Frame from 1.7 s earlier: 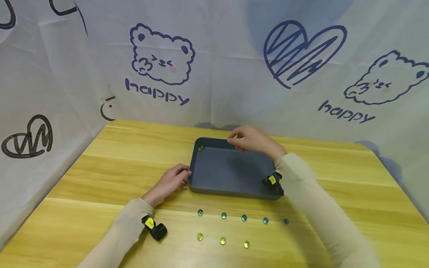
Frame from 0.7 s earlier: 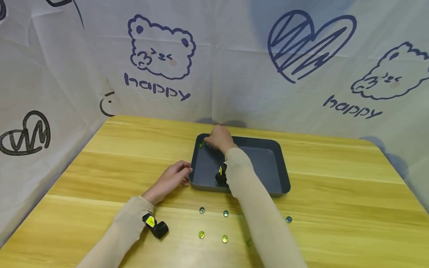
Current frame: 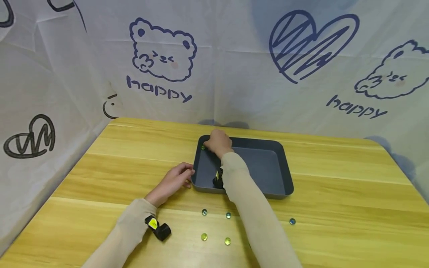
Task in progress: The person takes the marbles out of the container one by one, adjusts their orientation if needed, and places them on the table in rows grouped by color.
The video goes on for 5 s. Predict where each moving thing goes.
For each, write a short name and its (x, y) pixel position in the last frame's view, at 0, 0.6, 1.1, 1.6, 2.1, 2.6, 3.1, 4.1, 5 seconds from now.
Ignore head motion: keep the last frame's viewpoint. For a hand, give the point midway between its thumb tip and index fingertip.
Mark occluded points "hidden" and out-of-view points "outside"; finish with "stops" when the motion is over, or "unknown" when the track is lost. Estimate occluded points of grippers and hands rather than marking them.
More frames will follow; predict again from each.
yellow-green glass marble: hidden hidden (216, 132) (227, 131) (244, 158) (275, 193) (280, 218) (278, 248) (275, 248)
right hand: (207, 145) (210, 147) (214, 134) (224, 131) (241, 159) (270, 190) (276, 213) (273, 242) (270, 244)

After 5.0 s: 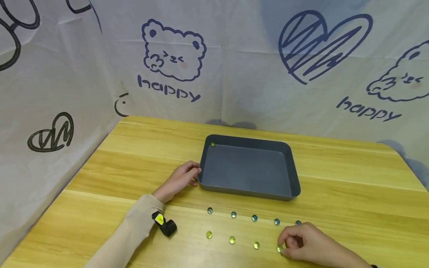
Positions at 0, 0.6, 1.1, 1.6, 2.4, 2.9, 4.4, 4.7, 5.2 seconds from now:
blue glass marble: (277, 221) (277, 221) (277, 221) (277, 221) (277, 221) (277, 221) (272, 209) stops
right hand: (276, 244) (276, 246) (276, 246) (277, 247) (285, 212) (274, 229) (276, 242) (271, 239) (272, 243)

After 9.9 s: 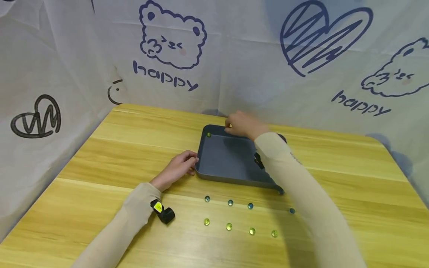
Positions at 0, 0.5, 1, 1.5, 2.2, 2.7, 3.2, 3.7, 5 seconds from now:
yellow-green glass marble: (208, 135) (208, 135) hidden hidden (264, 137) (299, 190) (306, 237) (302, 236) (302, 236)
right hand: (224, 131) (209, 133) (208, 135) (208, 134) (260, 137) (293, 189) (301, 231) (297, 233) (295, 234)

